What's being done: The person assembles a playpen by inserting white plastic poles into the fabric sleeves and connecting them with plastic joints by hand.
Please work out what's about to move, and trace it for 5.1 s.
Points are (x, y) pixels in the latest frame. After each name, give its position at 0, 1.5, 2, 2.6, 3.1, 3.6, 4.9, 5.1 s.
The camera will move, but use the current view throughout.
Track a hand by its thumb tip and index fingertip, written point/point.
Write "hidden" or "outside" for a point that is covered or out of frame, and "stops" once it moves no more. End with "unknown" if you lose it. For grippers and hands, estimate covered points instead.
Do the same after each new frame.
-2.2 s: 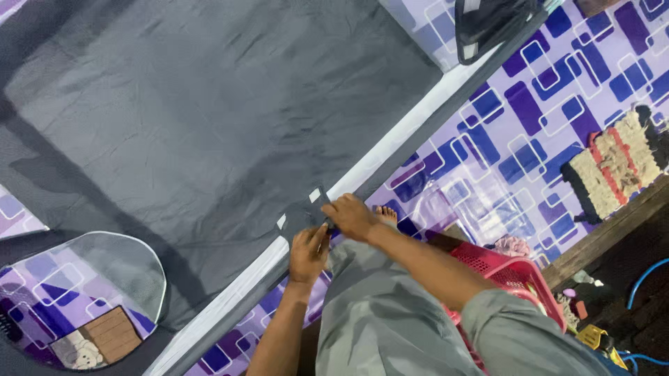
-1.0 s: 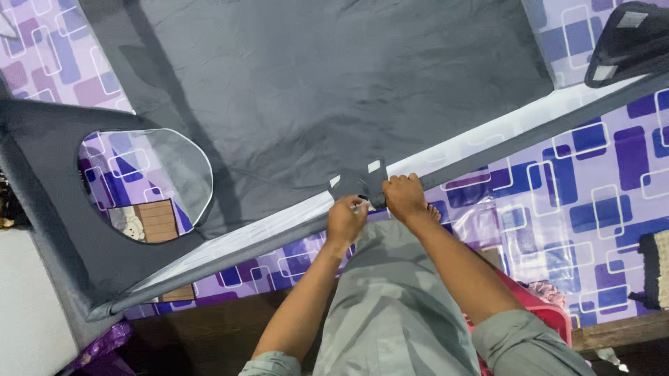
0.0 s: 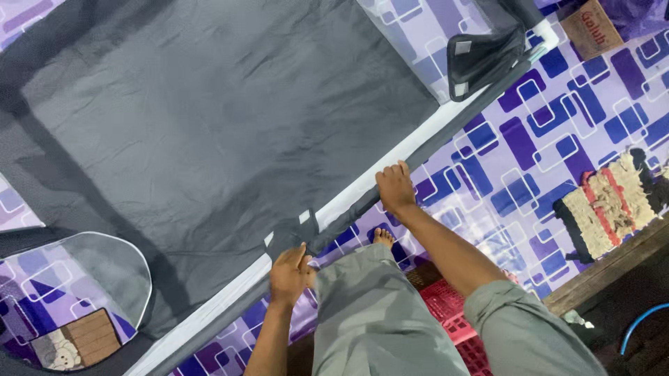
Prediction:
gray fabric playpen: (214, 141) (257, 128) (249, 130) (239, 158) (230, 174) (224, 168) (217, 146) (225, 144)
right hand: (379, 182)/(379, 182) (484, 86)/(494, 84) (468, 105)/(485, 105) (381, 181)/(377, 173) (340, 231)/(330, 222) (329, 232)/(318, 227) (330, 243)/(314, 232) (380, 195)/(368, 184)

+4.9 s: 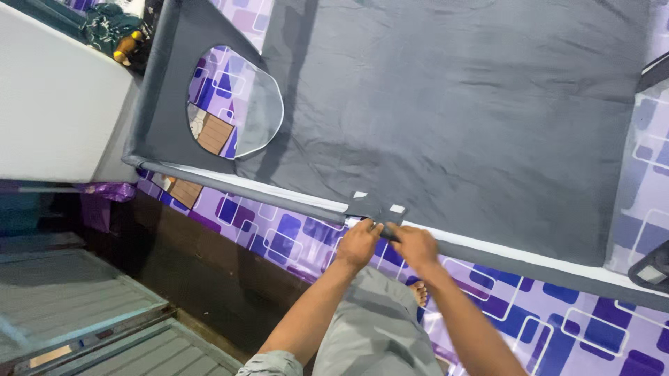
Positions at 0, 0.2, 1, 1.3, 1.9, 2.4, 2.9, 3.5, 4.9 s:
gray fabric playpen: (408, 104) (412, 109) (409, 125) (408, 120) (457, 100) (489, 94) (484, 103) (423, 112) (412, 104)
left hand: (377, 233)/(379, 225) (374, 229)/(375, 224) (367, 233)/(363, 222) (380, 228)/(376, 222) (374, 227)/(368, 231) (372, 226)/(363, 228) (368, 225)/(359, 225) (377, 228)/(367, 229) (373, 223)/(368, 220)
right hand: (393, 244)/(392, 225) (466, 261)/(466, 243) (419, 249)/(428, 234) (409, 247)/(417, 229) (590, 275)/(612, 279) (624, 287)/(655, 303) (597, 270)/(611, 284) (381, 228)/(366, 239) (406, 219)/(397, 226)

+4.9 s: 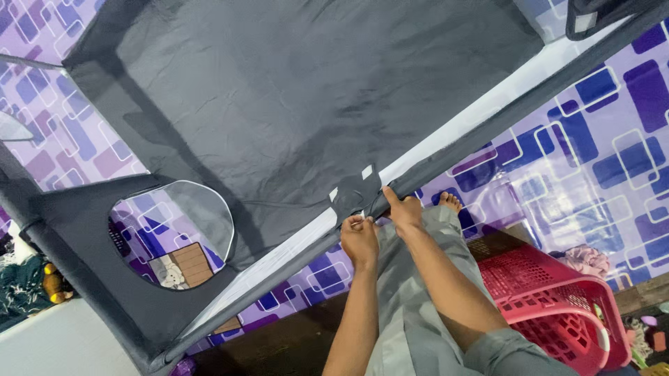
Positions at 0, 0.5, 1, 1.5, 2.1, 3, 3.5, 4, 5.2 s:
gray fabric playpen: (293, 104) (291, 107) (293, 107) (284, 103) (297, 77) (353, 10) (344, 14) (345, 17) (321, 107)
left hand: (367, 219)/(361, 220) (367, 216)/(363, 212) (371, 220)/(367, 212) (368, 222)/(364, 208) (369, 221)/(365, 216) (373, 214)/(365, 203) (371, 218)/(364, 207) (376, 219)/(368, 206) (416, 203)/(402, 197)
right hand: (385, 188)/(385, 198) (386, 187)/(391, 201) (382, 190)/(385, 204) (382, 190)/(387, 199) (373, 194)/(376, 203) outside/(648, 16) (629, 24)/(630, 35) (600, 44)/(614, 50) (547, 80)/(565, 87)

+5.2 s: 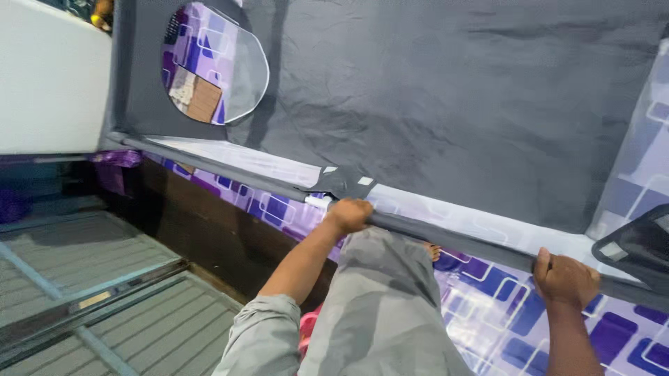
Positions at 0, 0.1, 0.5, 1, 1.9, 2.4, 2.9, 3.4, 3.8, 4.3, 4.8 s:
gray fabric playpen: (387, 94) (385, 92) (413, 78) (397, 78) (359, 98) (333, 89) (322, 88) (324, 73) (295, 64) (282, 39) (241, 38)
left hand: (374, 224)/(370, 211) (366, 216)/(364, 209) (365, 218)/(371, 201) (367, 220)/(376, 202) (319, 171)/(316, 171) (305, 194)/(302, 185) (299, 213)/(291, 197) (317, 214)/(317, 212) (294, 179)/(290, 176) (266, 144)/(261, 137) (247, 160)/(240, 152)
right hand: (544, 243)/(551, 260) (537, 246)/(545, 266) (401, 224)/(398, 215) (628, 285)/(634, 267) (349, 219)/(357, 201) (321, 210)/(324, 200) (361, 225)/(363, 198) (404, 222)/(411, 210) (392, 205)/(401, 197) (351, 177)/(358, 167) (281, 156)/(288, 147)

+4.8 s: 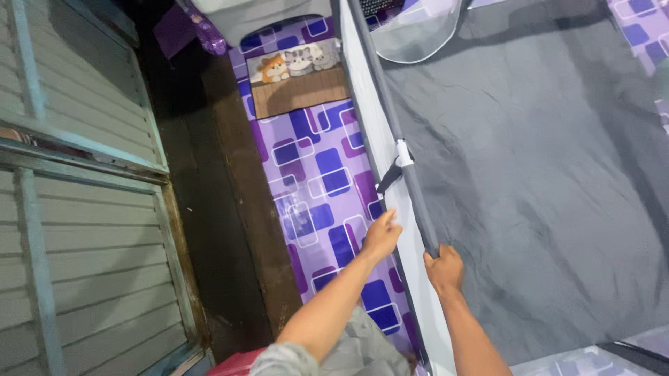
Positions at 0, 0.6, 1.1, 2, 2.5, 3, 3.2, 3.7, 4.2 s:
gray fabric playpen: (512, 162) (507, 184) (581, 243) (552, 261) (551, 264) (561, 252) (559, 243) (564, 243) (554, 235)
left hand: (401, 228)/(394, 209) (404, 302)/(405, 294) outside (422, 374)/(405, 365) outside outside outside outside outside
right hand: (426, 253)/(438, 253) (405, 250)/(417, 245) outside outside outside outside outside outside outside

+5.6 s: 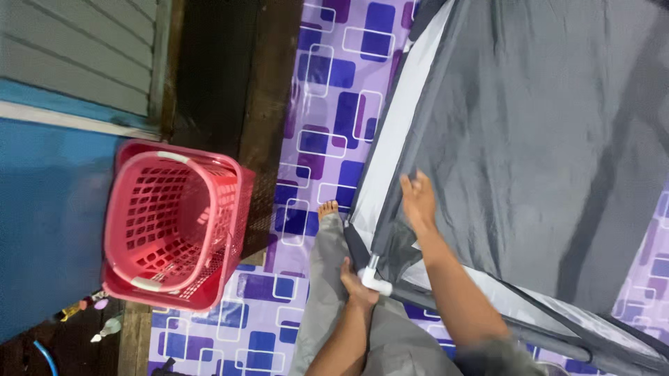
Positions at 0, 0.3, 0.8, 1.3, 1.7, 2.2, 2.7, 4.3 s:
gray fabric playpen: (517, 157) (523, 135) (519, 138) (490, 145) (493, 133) (504, 154) (537, 179) (563, 157)
left hand: (346, 259)/(359, 255) (347, 261)/(359, 255) (350, 262)/(359, 257) (348, 262)/(359, 254) (348, 261)/(358, 251) (354, 260)/(364, 254) (375, 293)/(380, 298) (458, 28)/(445, 18)
right hand: (404, 184)/(415, 179) (399, 163)/(410, 166) (402, 167)/(415, 170) (404, 163)/(419, 163) (406, 164)/(416, 163) (408, 165)/(420, 169) (400, 217)/(415, 217) (430, 319)/(408, 330)

